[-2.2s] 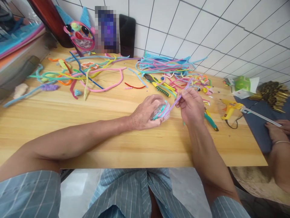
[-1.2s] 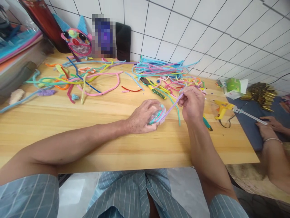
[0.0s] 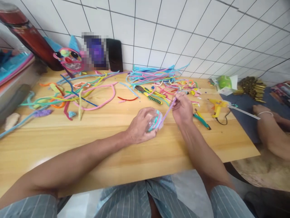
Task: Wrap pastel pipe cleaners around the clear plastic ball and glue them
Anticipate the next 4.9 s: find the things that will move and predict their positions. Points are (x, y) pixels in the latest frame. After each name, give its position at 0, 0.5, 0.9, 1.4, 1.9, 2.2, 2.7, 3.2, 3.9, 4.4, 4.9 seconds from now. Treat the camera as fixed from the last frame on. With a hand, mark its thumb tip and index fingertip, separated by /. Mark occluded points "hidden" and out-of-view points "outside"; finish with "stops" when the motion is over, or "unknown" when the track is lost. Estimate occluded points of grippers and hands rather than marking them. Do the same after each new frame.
clear plastic ball wrapped in pipe cleaners: (155, 121) (154, 117) (154, 116) (155, 116) (154, 117) (154, 117) (153, 116) (153, 116) (153, 115) (148, 108) (148, 108)
lavender pipe cleaner strand: (170, 108) (166, 105) (164, 105) (165, 102) (165, 103) (165, 102) (163, 103) (162, 103) (162, 103) (146, 95) (148, 94)
left hand: (155, 127)/(159, 113) (154, 121)/(156, 109) (153, 121)/(156, 109) (154, 122)/(156, 109) (154, 122)/(156, 109) (155, 123)/(156, 109) (153, 122)/(154, 109) (152, 118)/(154, 107) (156, 115)/(156, 107) (146, 95)/(144, 100) (148, 99)/(145, 100)
right hand: (175, 91)/(177, 96) (170, 86)/(168, 95) (164, 94)/(166, 98) (167, 91)/(171, 96) (159, 102)/(160, 105) (160, 104)/(159, 106) (154, 111)/(159, 111) (153, 111)/(157, 110) (153, 107)/(158, 108) (149, 114)/(152, 100) (147, 115)/(152, 103)

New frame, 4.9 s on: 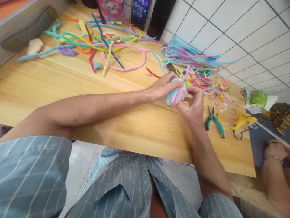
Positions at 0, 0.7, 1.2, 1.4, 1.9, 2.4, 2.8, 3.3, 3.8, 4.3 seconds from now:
clear plastic ball wrapped in pipe cleaners: (176, 93) (175, 93) (175, 94) (175, 95) (179, 99) (178, 99) (180, 100) (182, 100) (182, 101) (183, 97)
lavender pipe cleaner strand: (185, 76) (185, 77) (186, 80) (186, 79) (196, 86) (196, 85) (202, 87) (198, 85) (201, 85) (204, 81)
yellow hot glue gun: (243, 119) (243, 119) (243, 119) (243, 119) (243, 119) (243, 119) (243, 119) (243, 119) (247, 119) (253, 104)
left hand: (183, 83)/(177, 83) (183, 84)/(177, 83) (182, 89)/(178, 85) (181, 91)/(177, 85) (183, 100)/(184, 90) (181, 105)/(186, 91) (181, 106)/(188, 92) (176, 107)/(189, 89) (176, 108)/(191, 91) (178, 107)/(188, 88)
right hand: (173, 100)/(185, 89) (173, 100)/(184, 89) (175, 100)/(184, 92) (175, 100)/(184, 93) (189, 93)/(187, 90) (183, 95)/(185, 94) (191, 93)/(189, 92) (238, 131)/(248, 136) (242, 111)/(241, 110) (231, 108)/(232, 105)

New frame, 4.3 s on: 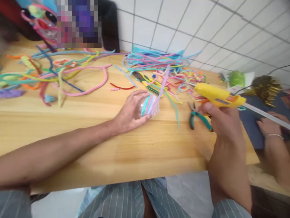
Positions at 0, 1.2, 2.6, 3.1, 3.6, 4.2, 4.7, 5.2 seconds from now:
lavender pipe cleaner strand: (163, 85) (153, 76) (154, 79) (129, 98) (126, 96) (131, 95) (133, 92) (133, 91)
yellow hot glue gun: (218, 96) (181, 113) (166, 121) (166, 121) (166, 122) (162, 124) stops
left hand: (149, 117)/(150, 96) (147, 113)/(148, 103) (147, 113)/(145, 105) (146, 114)/(142, 107) (148, 113)/(144, 108) (147, 112)/(144, 107) stops
right hand: (199, 104)/(202, 101) (169, 117)/(171, 117) (163, 120)/(159, 115) (165, 120)/(161, 115) (167, 121)/(162, 115) (166, 120)/(161, 115) (167, 118)/(161, 114) (166, 120)/(162, 112)

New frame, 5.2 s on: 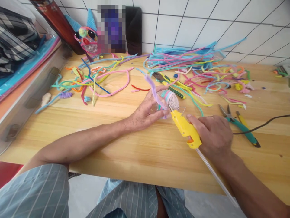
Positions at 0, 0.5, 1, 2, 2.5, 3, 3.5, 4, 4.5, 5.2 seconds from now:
lavender pipe cleaner strand: (154, 92) (155, 93) (156, 92) (159, 93) (159, 92) (159, 91) (160, 90) (164, 86) (168, 81) (188, 86)
yellow hot glue gun: (186, 128) (186, 128) (186, 128) (191, 128) (188, 128) (188, 129) (191, 130) outside outside (282, 116)
left hand: (167, 114)/(166, 107) (167, 114)/(166, 107) (167, 114)/(168, 106) (169, 114)/(169, 106) (169, 114)/(169, 107) (169, 114)/(170, 106) (168, 114)/(167, 108) (169, 114)/(164, 108) (167, 115)/(165, 103) (171, 116)/(174, 97)
right hand: (189, 125)/(185, 116) (190, 125)/(185, 116) (191, 124)/(186, 116) (192, 127)/(187, 115) (191, 127)/(186, 116) (191, 127)/(185, 118) (190, 132)/(185, 121) outside (273, 117)/(285, 125) (169, 103)/(178, 107)

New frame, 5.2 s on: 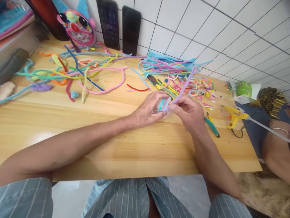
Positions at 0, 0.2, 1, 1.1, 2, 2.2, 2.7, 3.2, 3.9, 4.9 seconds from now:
lavender pipe cleaner strand: (182, 91) (181, 90) (178, 92) (178, 91) (178, 92) (178, 93) (178, 94) (177, 97) (176, 98) (177, 96)
left hand: (166, 115)/(170, 99) (165, 115)/(171, 100) (166, 114)/(171, 101) (166, 113)/(171, 100) (166, 113)/(168, 101) (166, 113)/(168, 102) (168, 111)/(165, 103) (164, 113)/(166, 105) (163, 111)/(166, 102) (166, 118)/(168, 102)
right hand: (167, 104)/(173, 108) (167, 102)/(172, 105) (165, 102)/(171, 104) (165, 102)/(171, 104) (166, 103)/(170, 102) (165, 103)/(171, 103) (164, 103)/(170, 104) (164, 103)/(171, 105) (165, 104)/(170, 105) (166, 100)/(170, 103)

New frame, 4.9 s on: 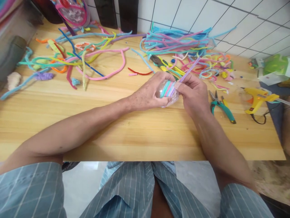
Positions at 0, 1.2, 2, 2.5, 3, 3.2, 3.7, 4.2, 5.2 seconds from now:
lavender pipe cleaner strand: (186, 74) (185, 77) (184, 79) (186, 81) (184, 82) (184, 81) (183, 82) (183, 81) (180, 84)
left hand: (173, 102)/(175, 83) (173, 95)/(172, 85) (170, 102)/(176, 83) (172, 100)/(176, 81) stops
right hand: (172, 80)/(178, 85) (171, 86)/(177, 88) stops

